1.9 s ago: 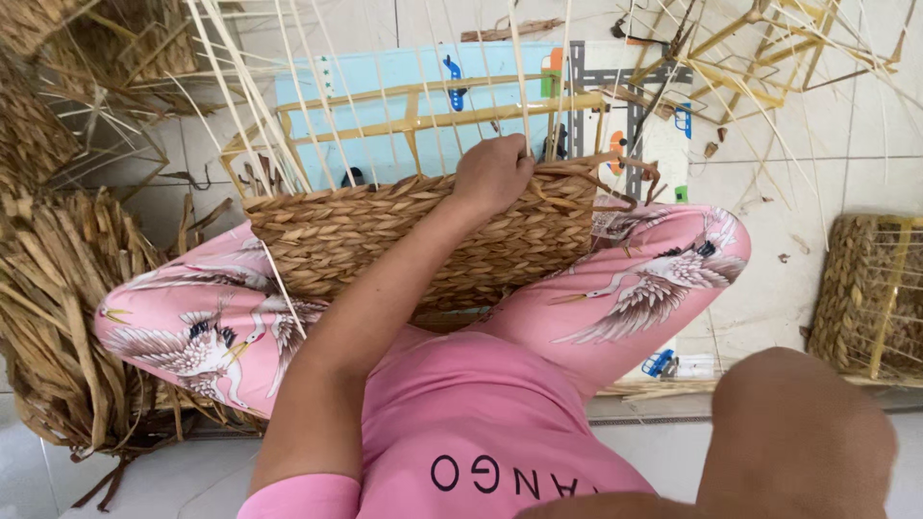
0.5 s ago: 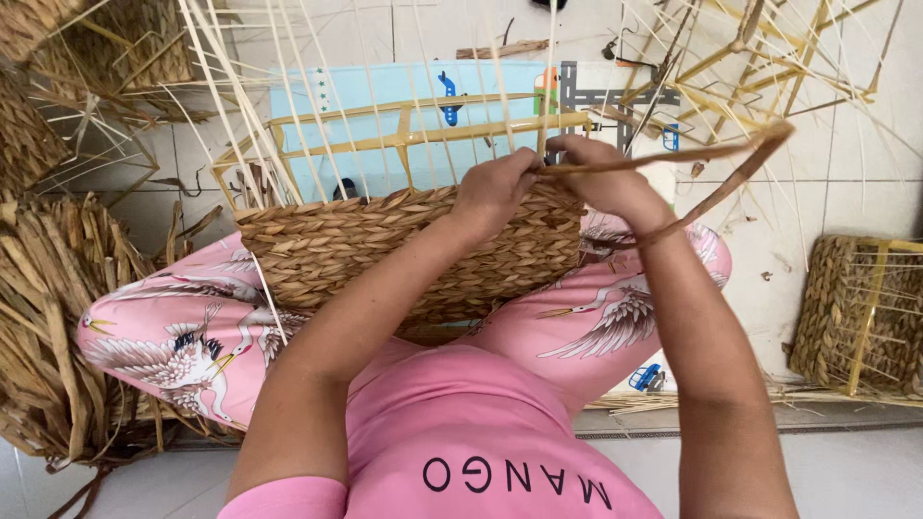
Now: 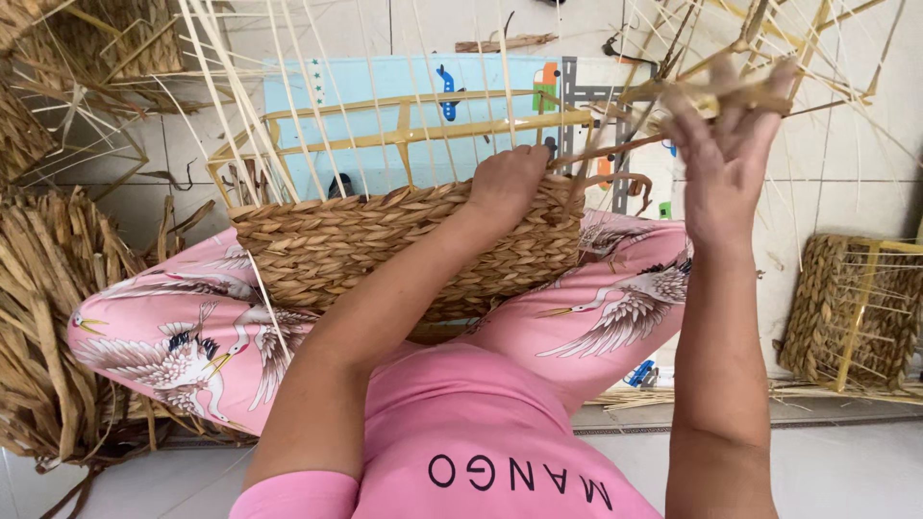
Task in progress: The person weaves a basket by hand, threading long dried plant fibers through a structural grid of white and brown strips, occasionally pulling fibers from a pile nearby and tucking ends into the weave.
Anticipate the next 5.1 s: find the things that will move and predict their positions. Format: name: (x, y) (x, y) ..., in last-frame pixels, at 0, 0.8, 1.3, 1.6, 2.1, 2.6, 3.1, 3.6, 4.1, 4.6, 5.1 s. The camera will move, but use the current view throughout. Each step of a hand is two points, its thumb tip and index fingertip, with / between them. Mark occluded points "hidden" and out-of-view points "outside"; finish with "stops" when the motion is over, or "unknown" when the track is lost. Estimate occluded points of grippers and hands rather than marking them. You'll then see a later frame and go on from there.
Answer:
partly woven basket with frame and white stakes: (404, 228) (398, 228) (401, 226) (403, 230) (400, 224) (456, 186) (486, 186) (462, 184) (452, 181) (435, 195) (403, 215)
dried brown weaving fiber: (642, 141) (579, 170) (602, 119) (594, 138) (575, 169) (639, 170) (649, 175) (648, 181) (647, 189) (646, 199) (646, 199)
left hand: (532, 173)/(534, 166) (549, 168)/(556, 157) (555, 172)/(550, 165) (551, 170)/(546, 161) (543, 169)/(550, 162) (529, 151)/(535, 127) (172, 350)/(136, 371) (255, 361)/(189, 386) (161, 379)/(115, 386) (240, 397)/(230, 380) (280, 381)/(284, 356)
right hand: (700, 149)/(761, 81) (574, 201)/(578, 187) (620, 142)/(608, 137) (569, 178)/(567, 169) (574, 174)/(581, 163) (677, 208)/(691, 210) (680, 223)/(698, 187) (536, 249)/(533, 205) (534, 245)/(534, 205) (505, 258)/(501, 219) (316, 351)/(287, 341)

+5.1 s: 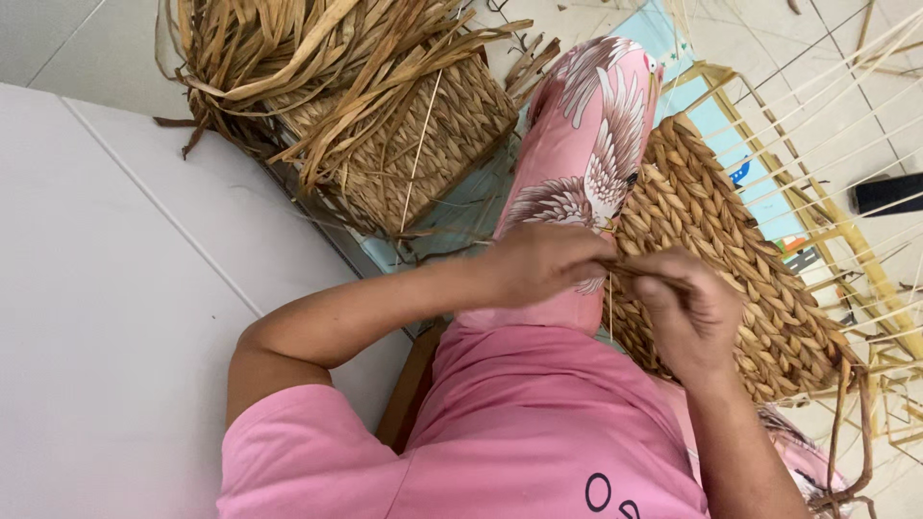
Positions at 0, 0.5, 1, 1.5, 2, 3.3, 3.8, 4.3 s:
partly woven basket with frame and white stakes: (728, 252) (728, 252) (728, 252) (728, 252) (728, 252) (728, 252) (728, 252) (710, 263)
dried brown weaving fiber: (862, 418) (862, 418) (862, 418) (862, 418) (862, 418) (862, 418) (862, 418) outside
long dried plant fiber strands: (613, 264) (747, 274) (756, 385) (745, 398) (748, 402) (713, 393) (843, 485) (855, 381)
left hand: (602, 267)/(616, 253) (414, 119)/(416, 116) (360, 50)/(370, 29) (348, 176)/(338, 167) (398, 109)/(397, 97) (780, 334)/(819, 313) (763, 304)/(774, 297) (832, 351)/(865, 331)
right hand: (646, 281)/(657, 255) outside outside/(918, 380) outside/(902, 377) outside/(895, 379) (762, 339)/(748, 343) outside (874, 437)/(880, 431)

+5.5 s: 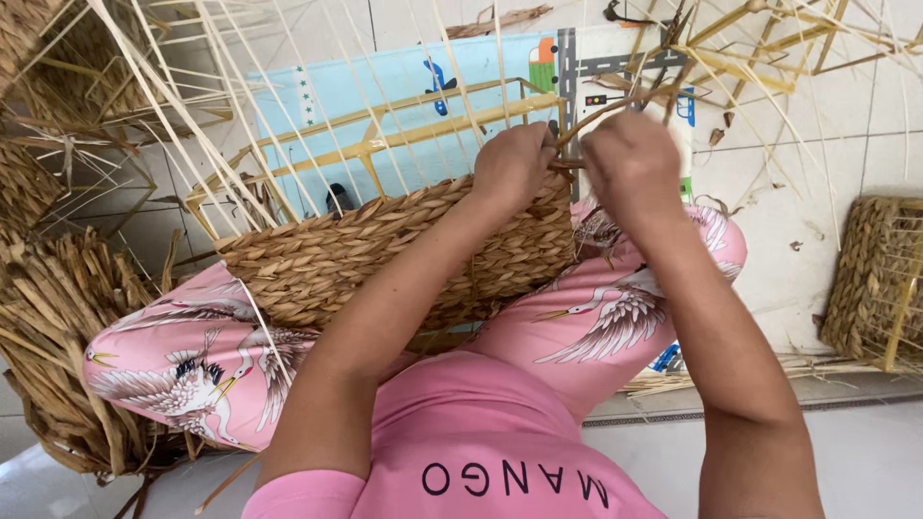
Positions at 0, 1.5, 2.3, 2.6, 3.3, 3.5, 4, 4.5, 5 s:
dried brown weaving fiber: (577, 163) (630, 182) (630, 182) (630, 182) (582, 161) (574, 166) (572, 172) (609, 196) (604, 188)
long dried plant fiber strands: (598, 115) (599, 146) (714, 55) (668, 73) (726, 91) (717, 97) (711, 100) (543, 210) (556, 235)
left hand: (550, 157)/(544, 155) (472, 241)/(474, 233) (510, 29)/(508, 31) (594, 107)/(593, 99) (552, 133)/(546, 130) (546, 145)/(540, 141) (538, 142)/(540, 129) (562, 159)/(547, 145) (542, 158)/(549, 141)
right hand: (599, 139)/(602, 139) (650, 100)/(648, 90) (869, 85)/(825, 110) (694, 129)/(706, 83) (616, 123)/(612, 124) (600, 128)/(596, 129) (582, 130)/(586, 137) (531, 220)/(543, 203) (645, 182)/(709, 146)

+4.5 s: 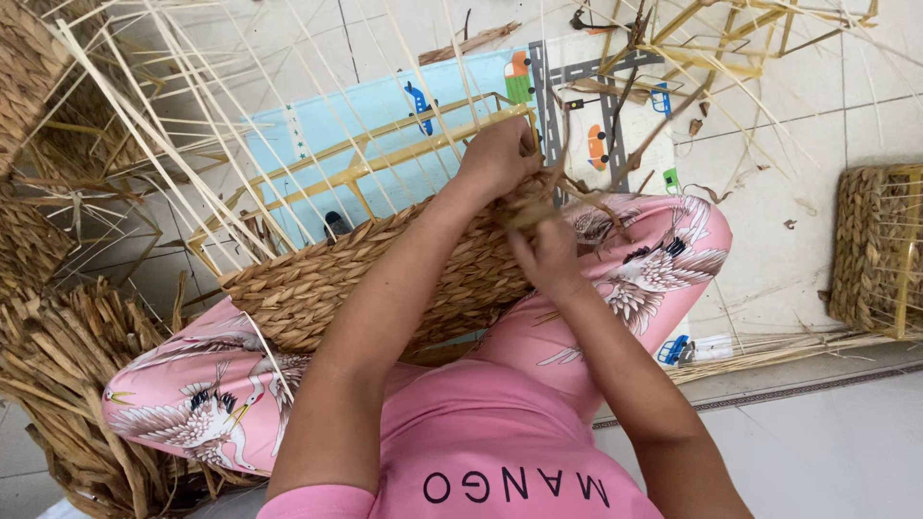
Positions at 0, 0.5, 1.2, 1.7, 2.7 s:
dried brown weaving fiber: (584, 195) (579, 187) (594, 156) (604, 145) (535, 159)
long dried plant fiber strands: (526, 213) (544, 237) (493, 321) (493, 335) (493, 333)
left hand: (541, 163)/(525, 151) (522, 163)/(528, 147) (537, 179)/(525, 150) (515, 166)/(526, 148) (519, 137)/(513, 141)
right hand: (516, 225)/(525, 207) (615, 178)/(670, 138) (561, 194)/(572, 174) (552, 161)/(556, 162) (550, 137)/(539, 152)

